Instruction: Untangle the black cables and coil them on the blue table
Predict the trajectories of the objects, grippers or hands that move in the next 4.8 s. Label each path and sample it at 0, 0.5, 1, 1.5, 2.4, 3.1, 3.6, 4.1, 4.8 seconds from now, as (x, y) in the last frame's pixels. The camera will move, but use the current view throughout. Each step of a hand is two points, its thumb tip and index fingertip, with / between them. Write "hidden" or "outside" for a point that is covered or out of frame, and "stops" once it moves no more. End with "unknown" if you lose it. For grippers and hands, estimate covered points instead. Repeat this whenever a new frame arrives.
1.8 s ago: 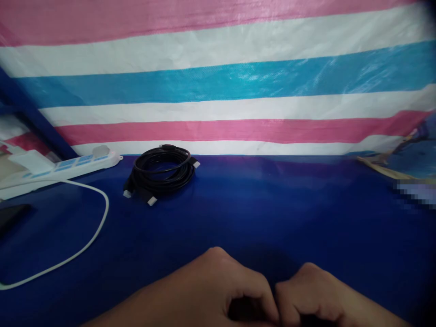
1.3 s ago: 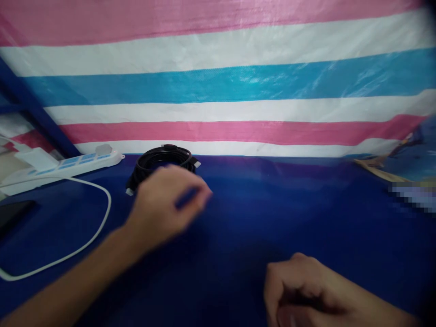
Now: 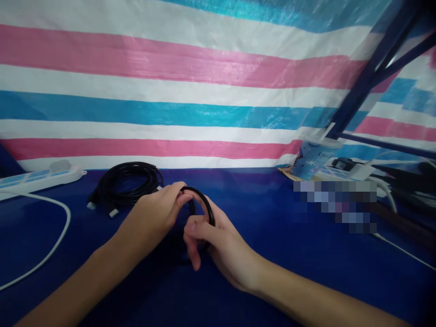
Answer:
black HDMI cable: (194, 213) (176, 219) (173, 207) (178, 256) (183, 208) (183, 162) (170, 69) (189, 122) (199, 116)
left hand: (186, 196)/(187, 194) (170, 192)/(171, 202) (167, 192)/(170, 198) (187, 233)/(200, 201) (167, 202)/(162, 215) (182, 150)/(177, 149) (146, 53)/(128, 47) (192, 71)/(182, 70) (192, 52)/(190, 66)
right hand: (184, 227)/(180, 205) (185, 219)/(180, 198) (154, 232)/(154, 224) (176, 218)/(182, 231) (178, 212)/(183, 194) (193, 162)/(192, 158) (157, 21)/(150, 32) (182, 101)/(192, 101) (199, 91)/(196, 76)

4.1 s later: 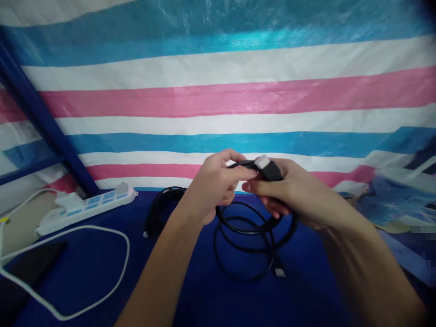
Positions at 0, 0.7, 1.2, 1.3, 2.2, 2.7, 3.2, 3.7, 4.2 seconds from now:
black HDMI cable: (253, 216) (263, 206) (268, 199) (259, 182) (232, 170) (268, 197) (268, 177) (268, 189) (244, 198)
left hand: (260, 169)/(247, 163) (266, 160)/(259, 166) (274, 181)/(272, 184) (261, 164)/(269, 166) (211, 152)/(210, 159) (269, 169)/(265, 175) (215, 125)/(258, 138) (265, 169)/(264, 143) (244, 172)/(238, 151)
right hand: (244, 188)/(254, 188) (261, 174)/(254, 152) (260, 166)/(256, 155) (264, 157)/(259, 161) (268, 147)/(251, 149) (260, 174)/(274, 180) (270, 160)/(267, 158) (271, 163)/(262, 163) (248, 175)/(245, 175)

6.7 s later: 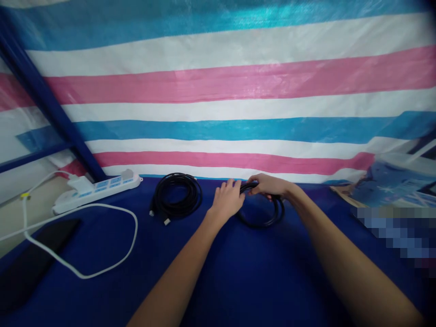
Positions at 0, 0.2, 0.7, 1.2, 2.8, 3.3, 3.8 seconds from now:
black HDMI cable: (176, 195) (176, 195) (176, 193) (182, 190) (230, 167) (229, 143) (230, 157)
left hand: (248, 195)/(243, 185) (239, 203)/(238, 191) (157, 196)/(151, 199) (171, 156)/(160, 174) (219, 145)/(224, 134) (218, 126)/(217, 124) (204, 126)/(186, 138)
right hand: (247, 191)/(247, 190) (253, 187)/(252, 183) (254, 222)/(247, 213) (246, 196)/(248, 168) (235, 142)/(224, 145) (261, 125)/(256, 131) (260, 127)/(243, 130)

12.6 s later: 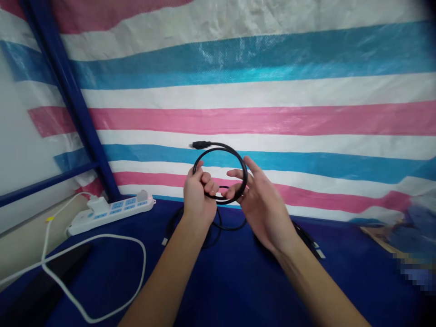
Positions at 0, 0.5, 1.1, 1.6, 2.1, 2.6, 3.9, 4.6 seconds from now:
black HDMI cable: (219, 174) (265, 196) (270, 212) (277, 198) (275, 216) (252, 182) (272, 243) (317, 270)
left hand: (205, 169)/(208, 163) (227, 168)/(230, 182) (244, 164)/(260, 176) (271, 183)/(269, 178) (282, 209)/(280, 205) (221, 159)/(216, 182) (281, 194)/(283, 199) (285, 216)/(341, 209)
right hand: (264, 166)/(242, 158) (302, 158)/(280, 151) (284, 177)/(267, 179) (277, 183)/(278, 161) (275, 195)/(268, 200) (315, 160)/(283, 156) (268, 214)/(264, 203) (303, 209)/(290, 204)

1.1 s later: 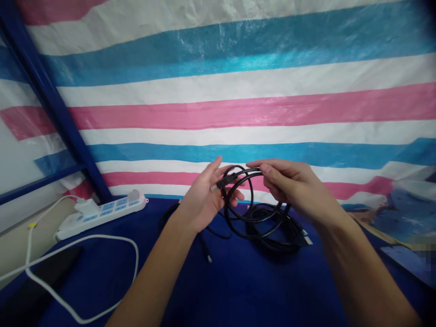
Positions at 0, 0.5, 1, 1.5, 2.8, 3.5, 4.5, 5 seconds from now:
black HDMI cable: (251, 203) (255, 189) (254, 207) (229, 174) (249, 235) (290, 259) (274, 224) (262, 230)
left hand: (224, 157)/(242, 168) (246, 174)/(245, 169) (258, 199)/(257, 196) (198, 152)/(191, 176) (251, 184)/(256, 189) (234, 206)/(308, 195) (252, 200)/(260, 162) (245, 199)/(250, 171)
right hand: (261, 167)/(247, 170) (253, 173)/(255, 151) (254, 186)/(248, 191) (286, 148)/(258, 145) (245, 205)/(242, 195) (281, 198)/(268, 194) (261, 187)/(259, 191) (267, 192)/(265, 191)

